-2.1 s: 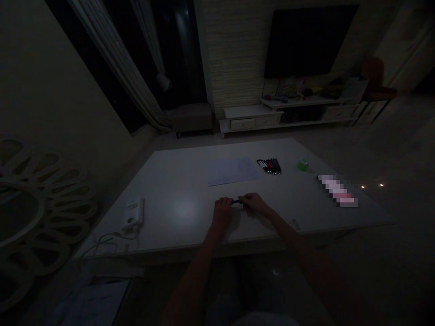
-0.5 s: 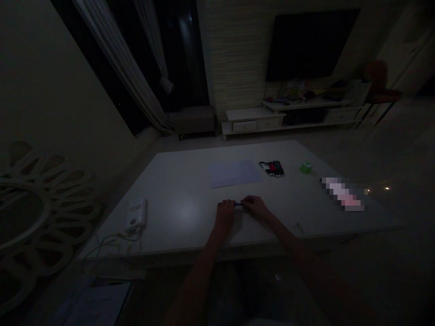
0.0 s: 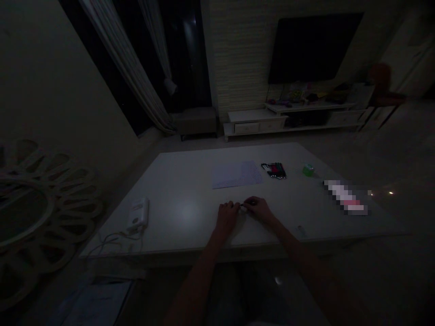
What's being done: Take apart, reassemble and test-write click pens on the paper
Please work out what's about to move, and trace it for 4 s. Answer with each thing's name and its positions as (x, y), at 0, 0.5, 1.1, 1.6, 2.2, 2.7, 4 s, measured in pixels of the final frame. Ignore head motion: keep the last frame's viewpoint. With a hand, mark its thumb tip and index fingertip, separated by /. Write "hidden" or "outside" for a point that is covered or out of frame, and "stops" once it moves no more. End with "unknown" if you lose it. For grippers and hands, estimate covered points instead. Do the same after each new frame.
blue click pen: (240, 206) hidden hidden hidden hidden hidden (232, 211)
black pen grip section: (247, 206) (265, 201) (240, 197) stops
thin pen ink refill: hidden (246, 203) (240, 202) (243, 205) (235, 197) (243, 204) (246, 205)
left hand: (237, 210)/(239, 206) (235, 210)/(238, 205) (234, 208)/(237, 202) (234, 210)/(239, 204) (227, 207)/(229, 199) (231, 209)/(234, 203) (190, 223)/(189, 213)
right hand: (243, 204)/(245, 204) (264, 202)/(265, 200) (243, 195)/(243, 194) (248, 204)/(247, 205) (243, 201)/(241, 197) (251, 203)/(250, 204) (305, 221)/(304, 210)

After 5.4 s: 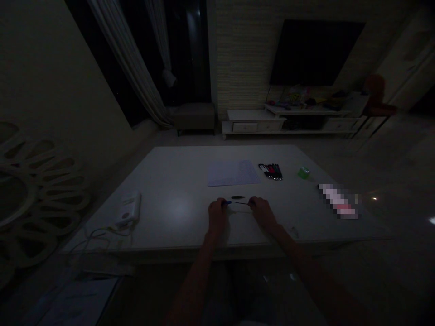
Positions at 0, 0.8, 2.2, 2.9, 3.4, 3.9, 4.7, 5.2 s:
thin pen ink refill: (242, 203) (238, 205) (234, 199) stops
left hand: (225, 205)/(226, 203) (234, 212)/(237, 207) (226, 209)/(229, 205) stops
right hand: (250, 204)/(248, 204) (238, 206)/(235, 199) (239, 195)/(239, 196) (239, 195)/(238, 196) (239, 195)/(238, 196) (237, 202)/(235, 194) (249, 196)/(248, 197) (249, 196)/(249, 196)

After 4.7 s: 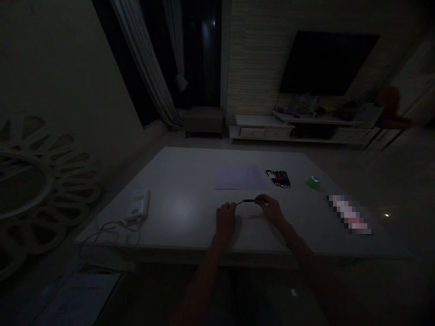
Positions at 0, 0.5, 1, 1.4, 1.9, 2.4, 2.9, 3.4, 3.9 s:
left hand: (231, 212)/(234, 208) (232, 213)/(235, 208) (239, 213)/(241, 210) (241, 214)/(242, 211) (240, 214)/(242, 211) (240, 215)/(241, 213) (241, 216)/(242, 213) stops
right hand: (257, 201)/(256, 202) (257, 201)/(257, 202) (254, 207)/(252, 207) (254, 206)/(254, 209) (252, 205)/(254, 214) (252, 205)/(254, 215) (251, 206)/(253, 217) (249, 207)/(251, 215) (249, 210)/(250, 218)

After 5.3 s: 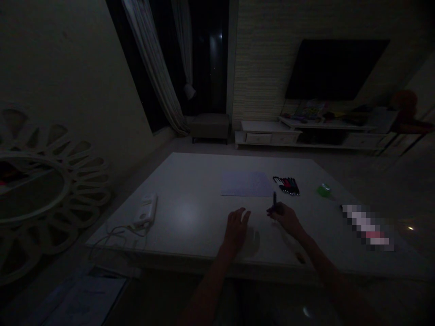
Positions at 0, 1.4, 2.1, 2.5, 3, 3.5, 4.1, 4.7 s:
blue click pen: (275, 203) (279, 186) (279, 185) (280, 185) (280, 186) (272, 188) (261, 183) (259, 182)
left hand: (244, 222)/(250, 213) (243, 221)/(248, 218) (244, 221)/(248, 217) (244, 221)/(248, 217) (244, 222)/(249, 217) (238, 202)/(237, 194) stops
right hand: (271, 214)/(270, 211) (291, 181)/(278, 179) (292, 180)/(277, 176) (292, 179)/(278, 176) (285, 178)/(276, 177) (263, 185)/(262, 187) (253, 182)/(251, 184) (252, 184)/(251, 186)

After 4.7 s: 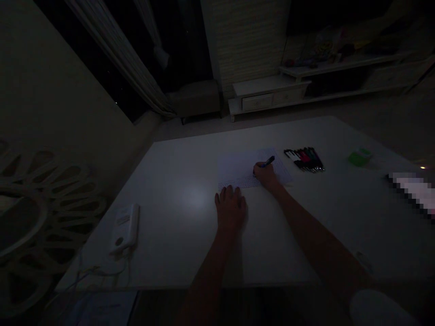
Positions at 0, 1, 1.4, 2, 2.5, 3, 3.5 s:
blue click pen: (265, 164) (266, 162) (261, 159) (309, 180) (321, 162) (321, 158) (321, 158)
left hand: (242, 199)/(240, 189) (242, 200)/(240, 189) (241, 200)/(239, 189) (239, 199)/(237, 188) (237, 198)/(234, 188) (235, 198)/(232, 186) (198, 222)/(197, 208)
right hand: (256, 169)/(255, 171) (259, 163)/(265, 153) (258, 166)/(261, 155) (309, 187)/(311, 182) (322, 161)/(323, 162) (326, 172)/(329, 163) (343, 211)/(346, 197)

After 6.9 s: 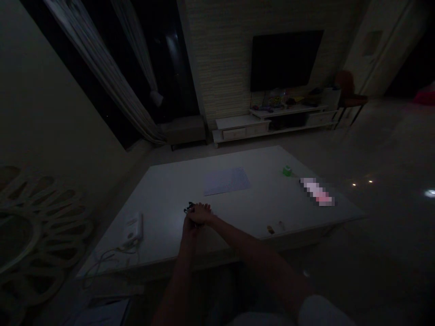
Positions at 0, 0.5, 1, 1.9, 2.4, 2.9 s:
bunch of click pens: hidden (175, 217) (171, 214) (163, 209) stops

